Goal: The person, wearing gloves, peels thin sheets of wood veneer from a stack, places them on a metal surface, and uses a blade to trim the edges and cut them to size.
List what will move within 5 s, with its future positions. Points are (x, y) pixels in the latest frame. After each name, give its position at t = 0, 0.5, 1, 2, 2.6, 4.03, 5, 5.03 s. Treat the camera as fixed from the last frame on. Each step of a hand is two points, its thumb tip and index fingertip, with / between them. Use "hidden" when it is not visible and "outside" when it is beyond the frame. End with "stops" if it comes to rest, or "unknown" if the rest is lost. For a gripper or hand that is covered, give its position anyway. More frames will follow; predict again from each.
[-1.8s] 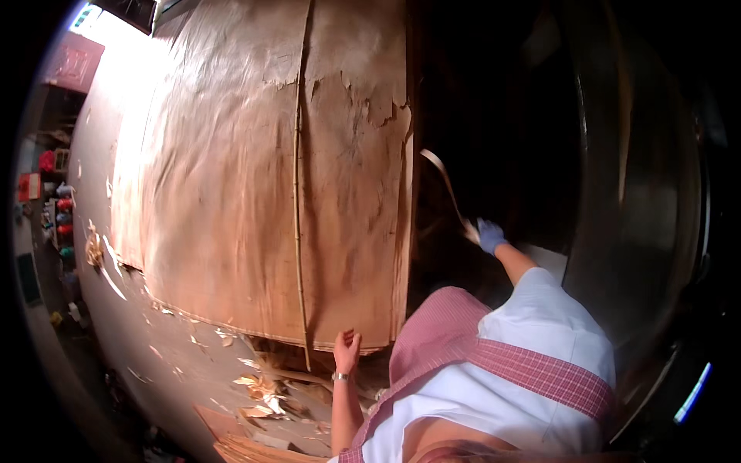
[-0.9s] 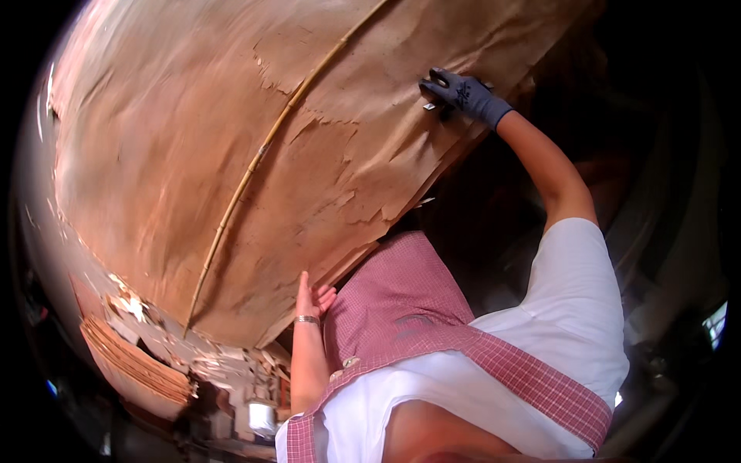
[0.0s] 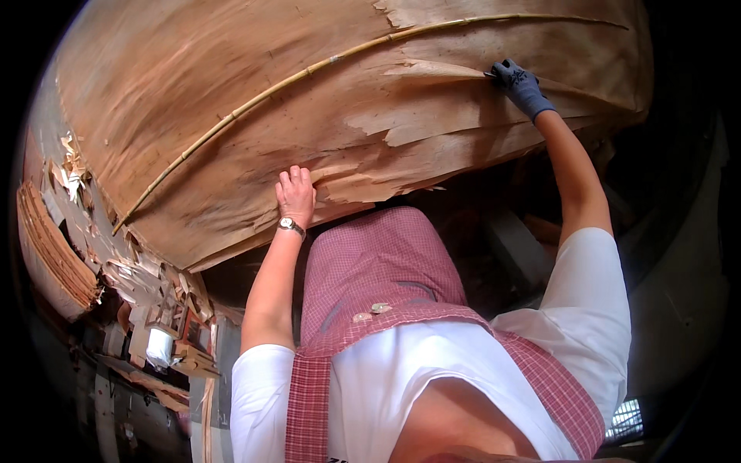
large wood veneer sheet: (313, 104) (309, 91) (310, 7) outside outside (198, 28) (245, 111) (249, 118)
long bamboo stick: (313, 69) (313, 69) hidden hidden hidden hidden (214, 317) (215, 317)
small dark-handled blade: (491, 75) (489, 69) outside (462, 231) (362, 319) (122, 256) (217, 363) (220, 362)
left hand: (311, 189)/(304, 175) (283, 178)/(275, 179) (191, 68)/(185, 73) (204, 27)/outside (166, 229)/(158, 214) (108, 272)/(119, 285) (79, 214)/(83, 206) (81, 216)/(85, 210)
right hand: (503, 76)/(498, 71) (502, 73)/(496, 68) outside (463, 242)/(474, 221) (356, 325)/(361, 317) (114, 256)/(122, 248) (206, 361)/(212, 354) (207, 360)/(214, 352)

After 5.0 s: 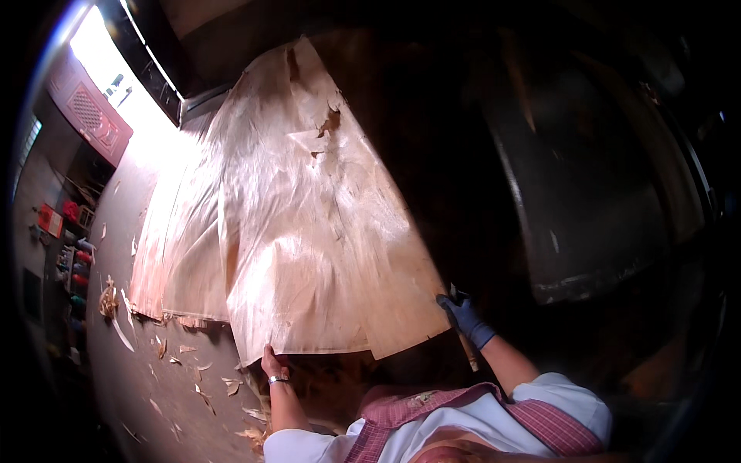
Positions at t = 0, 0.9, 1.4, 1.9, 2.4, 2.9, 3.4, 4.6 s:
large wood veneer sheet: (318, 214) (387, 248) (430, 257) (472, 242) (470, 243) (468, 244) (469, 247) (489, 239)
long bamboo stick: (468, 350) (473, 357) (494, 376) (534, 326) (537, 329) (530, 332) (524, 321) (543, 323)
small dark-handled blade: (454, 292) (479, 313) (498, 344) (536, 294) (539, 298) hidden hidden hidden
left hand: (263, 345)/(266, 344) (308, 302)/(311, 305) (351, 341)/(352, 344) (401, 309)/(402, 312) (405, 319)/(409, 322) (405, 322)/(409, 327) (407, 323)/(410, 327) (400, 323)/(401, 325)
right hand: (437, 298)/(443, 298) (468, 316)/(477, 313) (489, 343)/(499, 341) (530, 296)/(534, 292) (536, 300)/(539, 299) (529, 340)/(533, 339) (522, 324)/(526, 322) (540, 327)/(547, 324)

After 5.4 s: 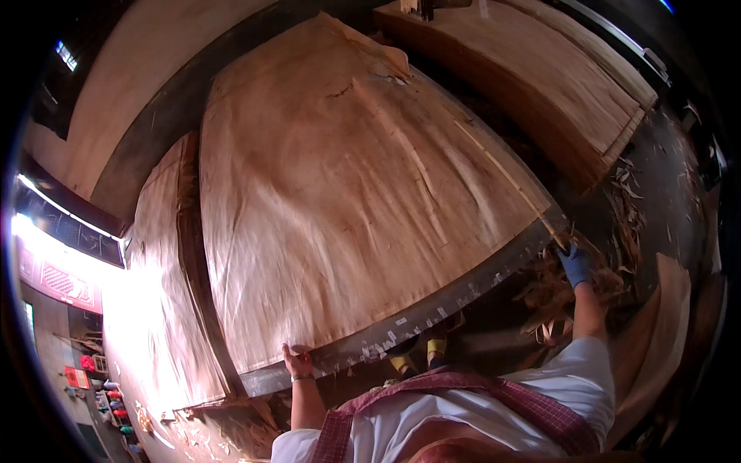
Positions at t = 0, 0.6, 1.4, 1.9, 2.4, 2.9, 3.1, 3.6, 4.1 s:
large wood veneer sheet: (342, 185) (346, 187) (347, 186) (341, 192) (336, 191) (354, 201) (362, 199) (347, 257) (328, 258)
long bamboo stick: (504, 171) (387, 163) (389, 146) (357, 149) (351, 159) (393, 177) (403, 179) (398, 222) (370, 209)
small dark-handled blade: hidden hidden (504, 237) (470, 255) (463, 247) (473, 248) (484, 248) hidden hidden
left hand: (283, 342)/(291, 345) (284, 347)/(293, 352) (294, 345)/(296, 347) (282, 350)/(290, 354) (282, 346)/(289, 348) (283, 346)/(290, 350) (284, 345)/(289, 347) (286, 359)/(291, 362) (284, 354)/(290, 358)
right hand: (562, 249)/(569, 246) (475, 260)/(492, 248) (493, 242)/(510, 225) (462, 260)/(478, 245) (457, 250)/(471, 234) (462, 253)/(477, 239) (468, 254)/(494, 233) (481, 253)/(498, 242) (482, 257)/(503, 239)

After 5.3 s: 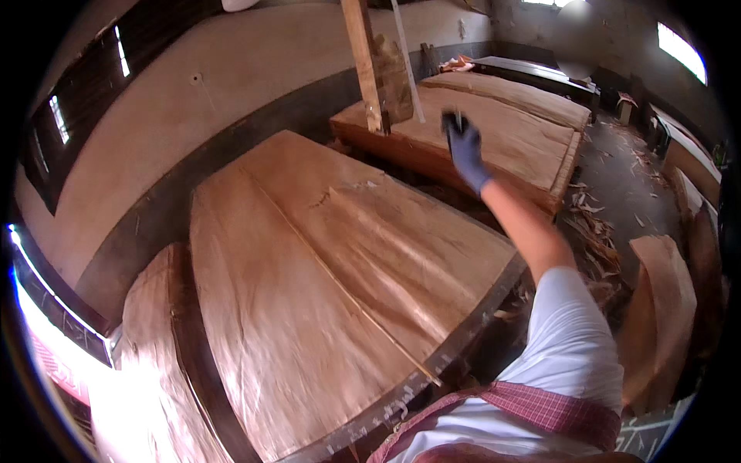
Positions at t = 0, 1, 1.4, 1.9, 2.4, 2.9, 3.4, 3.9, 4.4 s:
small dark-handled blade: (459, 120) hidden hidden (474, 382) (421, 429) outside outside outside outside
white perforated tape strip: (408, 64) (462, 185) (460, 331) (443, 407) (416, 430) (395, 446) outside outside outside
left hand: (281, 458)/(284, 458) (441, 62)/(428, 74) (440, 298)/(437, 310) (410, 422)/(408, 425) (413, 405)/(404, 407) outside outside outside outside
right hand: (445, 121)/(446, 119) (455, 103)/(447, 93) (445, 298)/(415, 267) (474, 390)/(465, 386) (444, 401)/(442, 399) (445, 388)/(448, 384) outside outside outside

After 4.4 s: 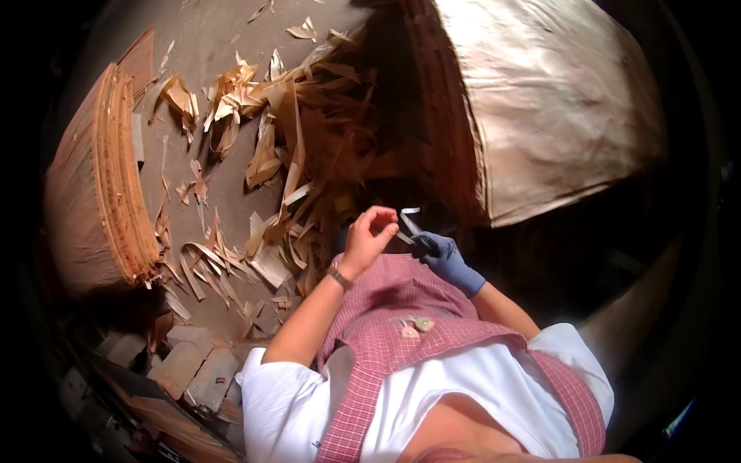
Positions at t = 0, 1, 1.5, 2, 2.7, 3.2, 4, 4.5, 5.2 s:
small dark-handled blade: (419, 243) (425, 200) (611, 283) (630, 425) (681, 293) (685, 256) (695, 307) (668, 279) (663, 254)
white perforated tape strip: (406, 229) (515, 212) (605, 197) (648, 387) (693, 211) stops
narrow wood veneer piece: hidden (264, 128) (375, 63) (634, 86) (680, 220) (691, 232) (681, 286) (649, 269) (632, 250)
left hand: (394, 227)/(390, 211) (308, 142)/(305, 132) (504, 117)/(519, 98) (687, 269)/(697, 269) (709, 276)/(708, 284) (721, 252)/(720, 258) (712, 253)/(707, 257) (692, 249)/(689, 254) (680, 232)/(678, 233)
right hand: (421, 256)/(414, 244) (421, 216)/(418, 204) (602, 257)/(609, 238) (632, 409)/(648, 403) (682, 277)/(681, 293) (686, 251)/(687, 263) (695, 305)/(695, 309) (668, 281)/(669, 283) (663, 255)/(662, 257)

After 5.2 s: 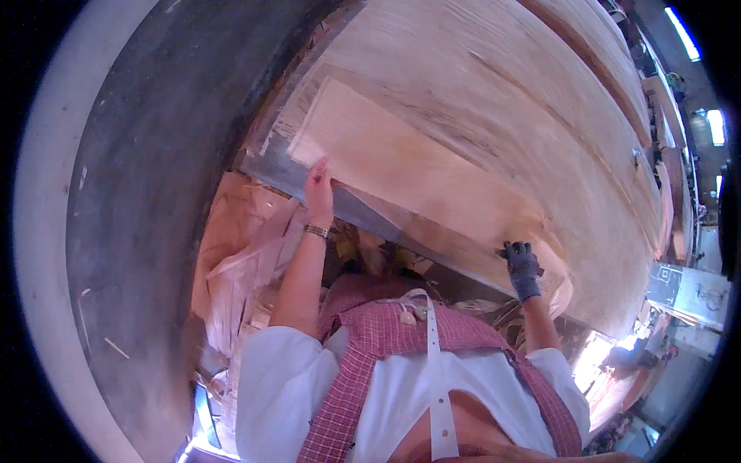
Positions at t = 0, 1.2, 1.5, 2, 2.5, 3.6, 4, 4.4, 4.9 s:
small dark-handled blade: (505, 252) (477, 260) (482, 263) (484, 265) (337, 116) (406, 165) (453, 194) (499, 255) (526, 271)
narrow wood veneer piece: (423, 174) (395, 185) (415, 196) (413, 193) (392, 200) stops
left hand: (328, 166)/(326, 157) (329, 160)/(315, 132) (343, 154)/(325, 125) (334, 152)/(317, 126) (325, 135)/(303, 105) (327, 128)/(309, 97) (406, 183)/(397, 148) (395, 183)/(394, 148) (397, 182)/(393, 147)
right hand: (510, 256)/(508, 244) (481, 265)/(475, 249) (481, 266)/(477, 251) (479, 266)/(481, 251) (339, 130)/(341, 116) (419, 176)/(409, 159) (463, 205)/(461, 189) (504, 267)/(500, 251) (522, 278)/(530, 264)

